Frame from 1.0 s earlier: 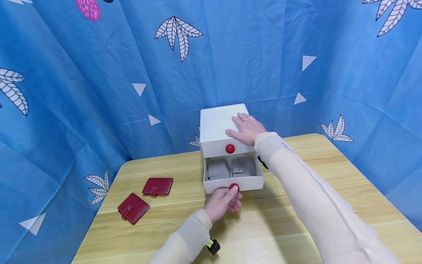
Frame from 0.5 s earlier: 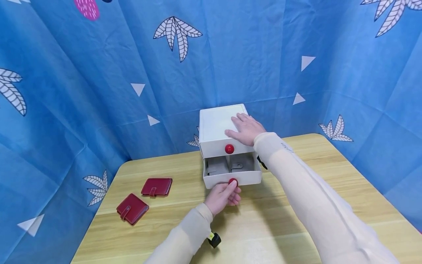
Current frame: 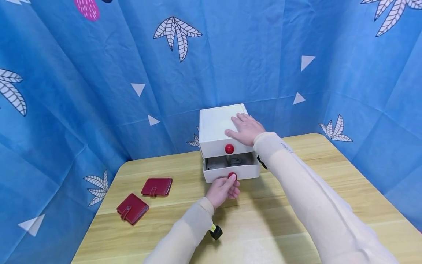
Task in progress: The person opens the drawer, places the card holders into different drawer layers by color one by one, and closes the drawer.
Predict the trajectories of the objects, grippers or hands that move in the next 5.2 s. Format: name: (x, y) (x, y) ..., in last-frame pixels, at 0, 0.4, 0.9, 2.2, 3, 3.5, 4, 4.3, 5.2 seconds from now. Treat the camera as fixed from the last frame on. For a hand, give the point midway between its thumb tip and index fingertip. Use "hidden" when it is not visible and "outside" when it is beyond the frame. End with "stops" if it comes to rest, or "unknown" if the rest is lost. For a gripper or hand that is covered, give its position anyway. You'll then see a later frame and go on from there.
left hand: (235, 182) (234, 177) (234, 171) (233, 168) (220, 177) (218, 182) (210, 184) (205, 183) (209, 185)

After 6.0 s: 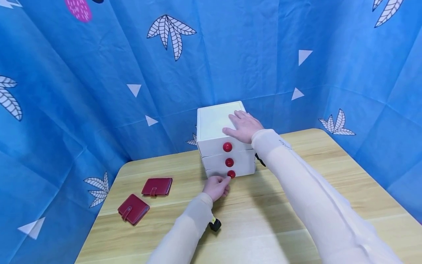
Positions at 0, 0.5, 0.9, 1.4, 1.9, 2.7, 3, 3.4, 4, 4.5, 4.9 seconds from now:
white bottom drawer with red knob: (230, 172) (230, 171) (230, 171) (227, 172) (227, 175) (226, 182) (226, 182) (226, 181) (228, 184) stops
left hand: (227, 182) (231, 182) (231, 178) (230, 176) (231, 181) (230, 195) (229, 197) (229, 197) (230, 200) (230, 204) (230, 204)

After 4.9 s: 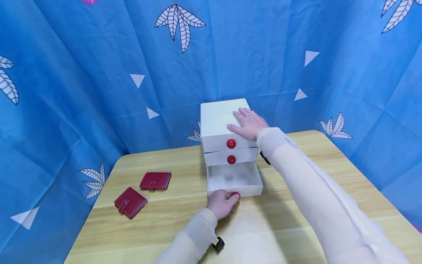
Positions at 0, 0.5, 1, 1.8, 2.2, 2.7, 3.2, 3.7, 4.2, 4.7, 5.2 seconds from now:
left hand: (234, 203) (233, 206) (234, 197) (209, 187) (196, 186) (180, 188) (151, 189) (131, 194) (129, 197) (130, 197) (134, 198)

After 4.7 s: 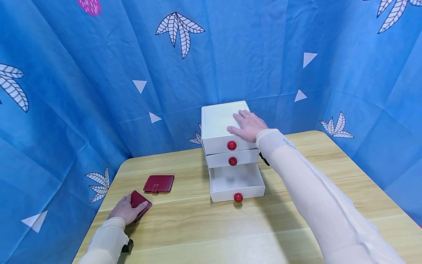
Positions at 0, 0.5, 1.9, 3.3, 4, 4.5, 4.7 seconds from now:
dark red card holder with snap strap: (138, 204) (141, 205) hidden (160, 203) stops

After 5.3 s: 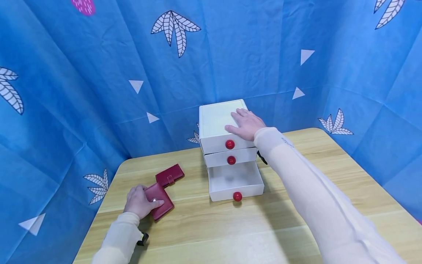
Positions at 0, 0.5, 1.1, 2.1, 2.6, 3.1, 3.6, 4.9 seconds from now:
dark red card holder with snap strap: (158, 202) (162, 200) (163, 200) (161, 196) (158, 193) stops
left hand: (151, 196) (157, 195) (156, 193) (155, 193) (150, 187) (156, 189) (158, 192) (154, 192)

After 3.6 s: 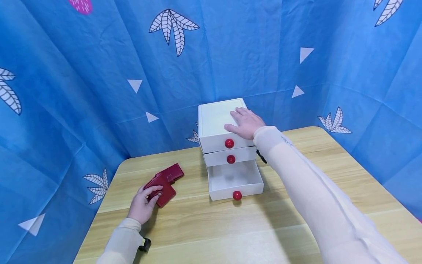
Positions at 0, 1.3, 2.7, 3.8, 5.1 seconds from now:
dark red card holder with snap strap: (159, 191) (156, 190) (154, 184) (156, 173) (207, 171)
left hand: (157, 192) (153, 191) (149, 185) (153, 173) (204, 171)

